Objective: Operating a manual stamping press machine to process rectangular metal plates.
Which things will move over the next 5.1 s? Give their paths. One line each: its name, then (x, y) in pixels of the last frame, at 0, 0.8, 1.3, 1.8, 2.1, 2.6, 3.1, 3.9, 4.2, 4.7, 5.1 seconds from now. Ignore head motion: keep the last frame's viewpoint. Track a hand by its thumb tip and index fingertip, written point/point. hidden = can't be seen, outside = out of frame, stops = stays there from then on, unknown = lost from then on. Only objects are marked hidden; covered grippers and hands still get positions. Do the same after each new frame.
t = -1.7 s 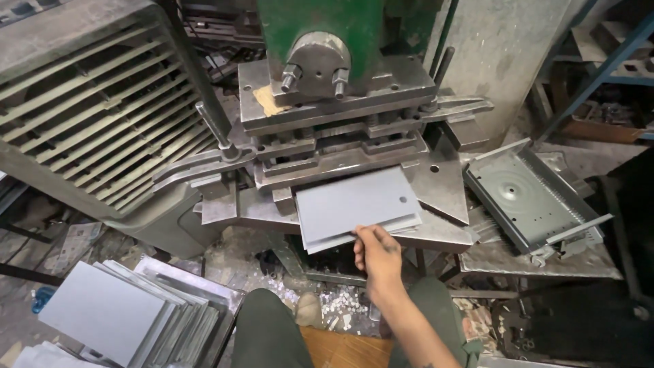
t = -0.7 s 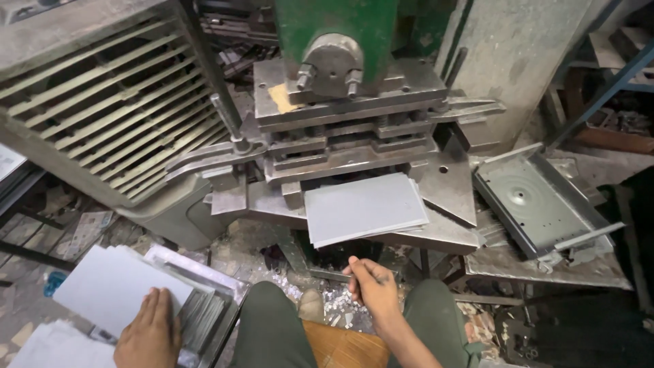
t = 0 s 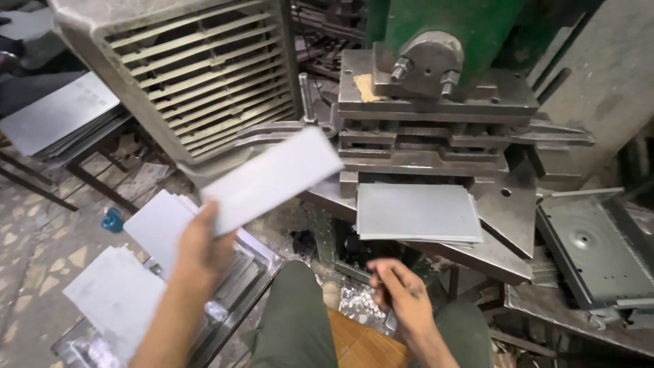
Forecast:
grey rectangular metal plate: (272, 180) (444, 163) (433, 147) (436, 147) (433, 146) (434, 147) (435, 158) (437, 176) (434, 214) (432, 216) (421, 220)
grey rectangular metal plate: (166, 230) (166, 230) (166, 230) (166, 230) (166, 230) (166, 230) (166, 230) (166, 230) (166, 230) (166, 230) (268, 214)
left hand: (209, 202)/(222, 201) (382, 166)/(372, 163) (320, 274)/(327, 272) (293, 288)/(303, 279) (292, 289)/(303, 281) (292, 288)/(302, 280) (292, 290)/(303, 282) (297, 285)/(306, 278) (271, 270)/(275, 264) unknown
right hand: (382, 266)/(370, 264) (431, 178)/(426, 182) (418, 153)/(410, 150) (411, 158)/(402, 158) (432, 158)/(423, 153) (426, 152)/(414, 156) (426, 154)/(414, 158) (417, 203)/(416, 206) (425, 239)/(414, 241) (416, 235)/(405, 245) (412, 244)/(400, 252)

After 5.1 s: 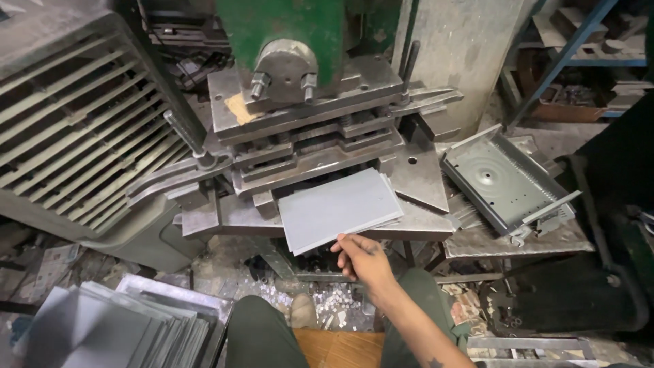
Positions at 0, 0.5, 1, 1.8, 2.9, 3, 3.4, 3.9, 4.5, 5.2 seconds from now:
grey rectangular metal plate: (178, 269) (325, 192) (321, 185) (318, 150) (315, 148) (324, 164) (343, 207) (343, 213) (331, 207) (331, 207)
grey rectangular metal plate: hidden (93, 324) (93, 324) (93, 324) (93, 324) (93, 324) (93, 324) (83, 323) (330, 169) (335, 154)
right hand: (341, 238)/(333, 249) (346, 221)/(344, 208) (341, 198)/(336, 202) (333, 149)/(326, 151) (335, 147)/(327, 149) (334, 179)/(331, 182) (352, 227)/(344, 232) (342, 234)/(335, 253) (338, 196)/(329, 200) (345, 160)/(338, 158)

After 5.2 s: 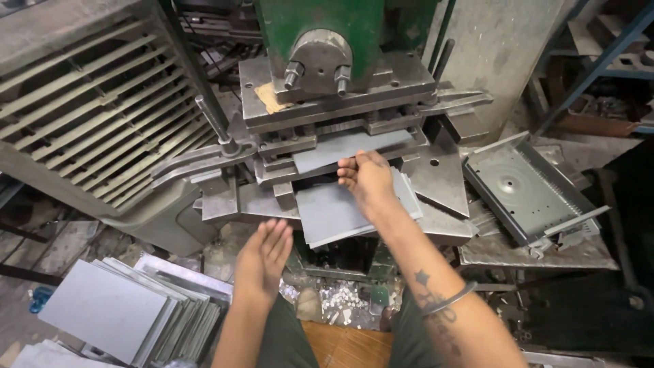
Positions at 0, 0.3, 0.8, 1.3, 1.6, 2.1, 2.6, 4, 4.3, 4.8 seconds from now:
grey rectangular metal plate: (350, 149) (351, 136) (344, 135) (347, 149) (348, 158) (351, 174) (358, 205) (341, 211) stops
grey rectangular metal plate: (103, 310) (103, 310) (103, 310) (103, 310) (103, 310) (103, 310) (103, 310) (98, 306) (73, 279) (340, 176)
left hand: (260, 229)/(274, 223) (264, 287)/(275, 284) (272, 298)/(280, 291) (269, 296)/(277, 290) (270, 296)/(277, 290) (269, 297)/(275, 289) (269, 296)/(274, 288) (163, 323)/(139, 304) (30, 311)/(45, 300) (273, 179)/(280, 174)
right hand: (359, 156)/(353, 155) (336, 144)/(326, 148) (358, 137)/(346, 141) (351, 140)/(340, 143) (351, 136)/(341, 142) (358, 202)/(353, 204) (366, 227)/(358, 239) (331, 281)/(331, 286) (330, 282)/(327, 286) (341, 211)/(333, 207)

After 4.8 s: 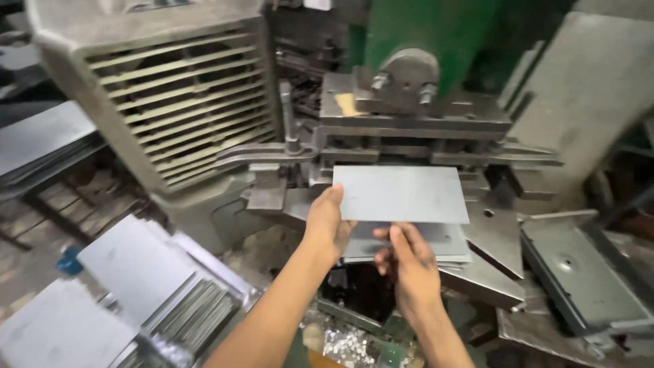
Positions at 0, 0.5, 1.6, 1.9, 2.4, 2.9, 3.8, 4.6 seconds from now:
grey rectangular metal plate: (401, 194) (407, 171) (415, 156) (415, 158) (410, 162) (404, 167) (410, 224) (410, 224)
grey rectangular metal plate: (138, 268) (138, 268) (138, 268) (138, 268) (138, 268) (138, 268) (138, 224) (399, 181)
left hand: (338, 179)/(341, 179) (345, 170)/(343, 180) (198, 239)/(170, 235) (198, 242)/(175, 236) (198, 244)/(176, 239) (198, 245)/(177, 237) (95, 240)/(115, 255) (348, 177)/(349, 181)
right hand: (396, 227)/(386, 223) (399, 190)/(390, 191) (413, 159)/(405, 166) (405, 163)/(394, 168) (405, 164)/(395, 169) (404, 180)/(400, 185) (400, 265)/(387, 280) (393, 200)/(388, 201)

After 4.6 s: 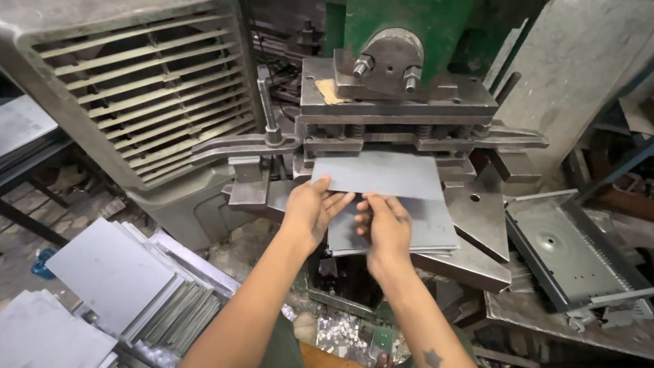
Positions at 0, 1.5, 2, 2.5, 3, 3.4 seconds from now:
grey rectangular metal plate: (376, 175) (388, 152) (388, 153) (389, 156) hidden hidden
left hand: (324, 174)/(326, 177) (178, 264)/(170, 257) (179, 265)/(170, 261) stops
right hand: (371, 195)/(366, 196) (379, 159)/(371, 162) (391, 159)/(382, 157) (392, 159)/(379, 162) (392, 157)/(380, 161) (391, 156)/(383, 156)

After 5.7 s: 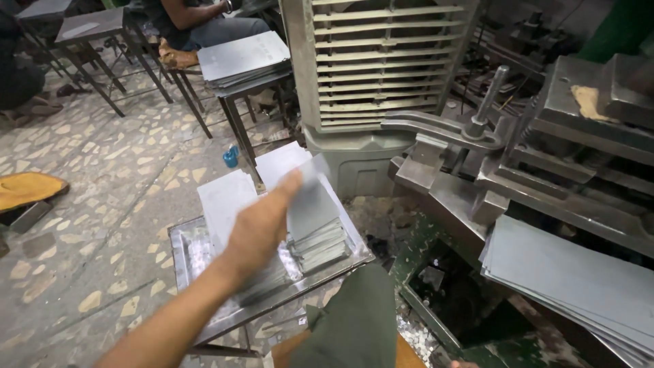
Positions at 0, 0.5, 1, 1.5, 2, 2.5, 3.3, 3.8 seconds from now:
grey rectangular metal plate: (305, 194) (297, 196) (304, 201) (591, 235) (597, 207) (613, 205) (634, 209) (630, 207)
left hand: (290, 187)/(306, 167) (313, 265)/(315, 224) (293, 205)/(299, 180) (493, 213)/(506, 216) (516, 211)/(530, 223) (336, 216)/(332, 203) (335, 220)/(329, 216) (334, 221)/(331, 217)

